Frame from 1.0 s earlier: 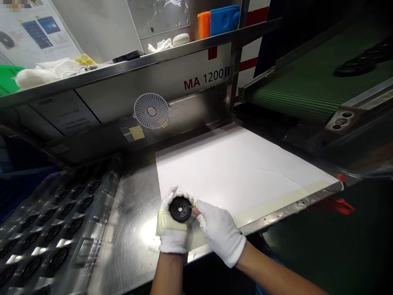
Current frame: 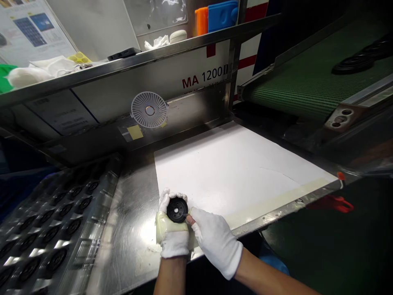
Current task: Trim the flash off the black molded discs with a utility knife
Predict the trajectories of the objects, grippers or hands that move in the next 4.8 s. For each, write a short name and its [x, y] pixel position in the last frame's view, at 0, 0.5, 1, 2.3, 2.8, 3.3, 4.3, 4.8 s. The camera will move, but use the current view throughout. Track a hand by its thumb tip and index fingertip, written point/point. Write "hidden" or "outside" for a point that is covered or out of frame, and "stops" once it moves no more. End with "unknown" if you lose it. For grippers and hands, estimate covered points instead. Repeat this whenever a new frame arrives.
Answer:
black molded disc: [177, 210] [176, 206] [183, 207] hidden hidden [118, 202] stops
black molded disc: [351, 67] [351, 67] [351, 67] [351, 67] [271, 146] [201, 215] [181, 205] [182, 206]
utility knife: [188, 216] [186, 217] [238, 181] [289, 94] [348, 45] [202, 197] [198, 202] [194, 207]
left hand: [169, 196]/[167, 194] [168, 193]/[164, 190] [178, 199]/[173, 181] unknown
right hand: [190, 216]/[191, 224] [190, 216]/[192, 226] [236, 194]/[234, 180] [288, 102]/[287, 95] [331, 58]/[352, 55] [204, 199]/[204, 202] [202, 202]/[205, 210] [196, 209]/[199, 215]

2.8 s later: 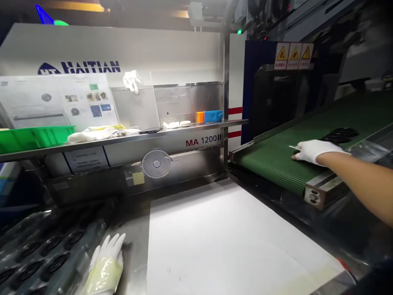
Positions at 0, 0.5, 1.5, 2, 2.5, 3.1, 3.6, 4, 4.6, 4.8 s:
black molded disc: [259, 217] outside [171, 282] [173, 283] [172, 284] [171, 286] [170, 286] outside [171, 288] [180, 264]
utility knife: [295, 147] [196, 272] [191, 281] [186, 289] [186, 290] [187, 283] outside outside [184, 294] [190, 272]
left hand: [122, 250]/[126, 238] [187, 268]/[196, 259] [166, 260]/[169, 252] [169, 256]/[167, 255] [168, 256]/[167, 253] [169, 256]/[169, 252] [165, 265]/[168, 249] [160, 265]/[157, 257] [168, 256]/[166, 252] [176, 239]/[174, 235]
right hand: [288, 152]/[300, 154] [198, 276]/[198, 281] [195, 281]/outside [188, 292]/outside [189, 291]/outside [189, 286]/outside outside outside outside [195, 273]/[195, 286]

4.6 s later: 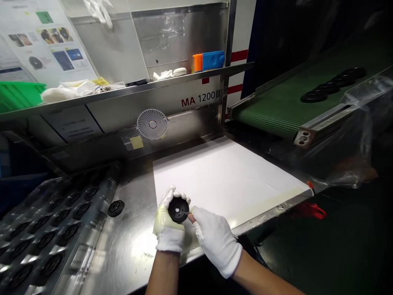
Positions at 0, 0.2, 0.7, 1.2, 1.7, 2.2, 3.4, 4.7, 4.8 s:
black molded disc: [178, 210] [184, 197] [199, 186] [155, 202] [141, 209] [173, 198] [168, 195] [182, 204] [183, 205]
utility knife: [189, 213] [193, 201] [206, 195] [168, 202] [156, 206] [184, 199] [181, 196] [197, 199] [196, 201]
left hand: [174, 192]/[172, 190] [179, 182]/[177, 179] [194, 172]/[192, 169] [150, 188]/[152, 184] [136, 194]/[140, 188] [167, 186]/[170, 178] [162, 182]/[163, 181] [185, 200]/[180, 196] [187, 203]/[183, 196]
right hand: [192, 215]/[193, 222] [196, 201]/[196, 208] [209, 194]/[209, 202] [170, 204]/[170, 212] [158, 207]/[159, 214] [187, 200]/[189, 208] [184, 194]/[188, 205] [205, 202]/[196, 195] [203, 203]/[194, 196]

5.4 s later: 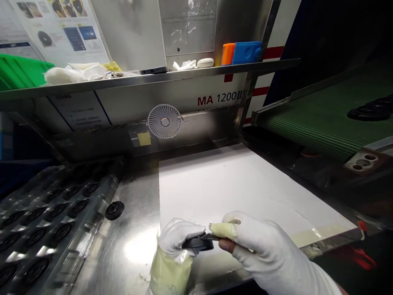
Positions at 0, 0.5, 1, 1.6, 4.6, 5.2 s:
black molded disc: [198, 243] [199, 243] [211, 259] [212, 269] [207, 272] [184, 250]
utility knife: [214, 238] [213, 238] [215, 249] [225, 244] outside [255, 262]
left hand: [199, 241]/[204, 232] [200, 242]/[206, 234] [216, 258]/[220, 258] [220, 265]/[223, 260] [196, 235]/[202, 235] [178, 224]/[182, 221]
right hand: [223, 240]/[210, 238] [226, 246]/[215, 252] [224, 244]/[217, 251] [235, 244]/[225, 244] [255, 255]/[241, 243] [209, 241]/[205, 240]

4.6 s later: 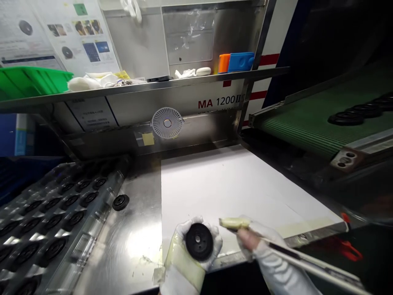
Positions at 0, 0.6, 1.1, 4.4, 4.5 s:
black molded disc: [199, 241] [186, 227] [186, 227] [120, 226] [120, 226]
black molded disc: [345, 120] [345, 120] [345, 120] outside outside
utility knife: [289, 255] [239, 237] [232, 234] [249, 252] outside
left hand: [192, 219]/[198, 219] [177, 209]/[180, 206] [178, 210]/[185, 210] unknown
right hand: [238, 228]/[229, 222] [203, 221]/[200, 223] [201, 220]/[200, 223] [252, 265]/[250, 267] outside

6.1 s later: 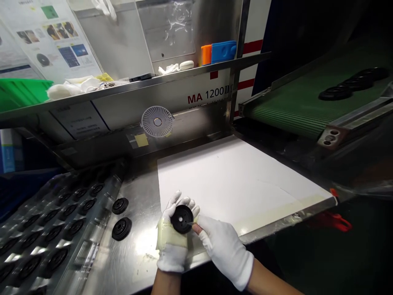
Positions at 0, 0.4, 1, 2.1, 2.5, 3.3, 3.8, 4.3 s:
black molded disc: [182, 219] [180, 217] [179, 217] [174, 227] [174, 227] [174, 224] [174, 227] [173, 230]
utility knife: [193, 224] [191, 223] [188, 228] [189, 229] [188, 232] [183, 237] stops
left hand: [177, 203]/[177, 193] [172, 199]/[172, 201] [172, 201]/[171, 198] [168, 206]/[169, 205] [166, 208]/[167, 207] [166, 209]/[167, 204] [167, 211]/[168, 203] [167, 215]/[168, 205]
right hand: [196, 222]/[197, 230] [193, 226]/[193, 233] [192, 228]/[193, 237] [194, 232]/[193, 238] [192, 234]/[192, 240] [187, 238]/[189, 247] stops

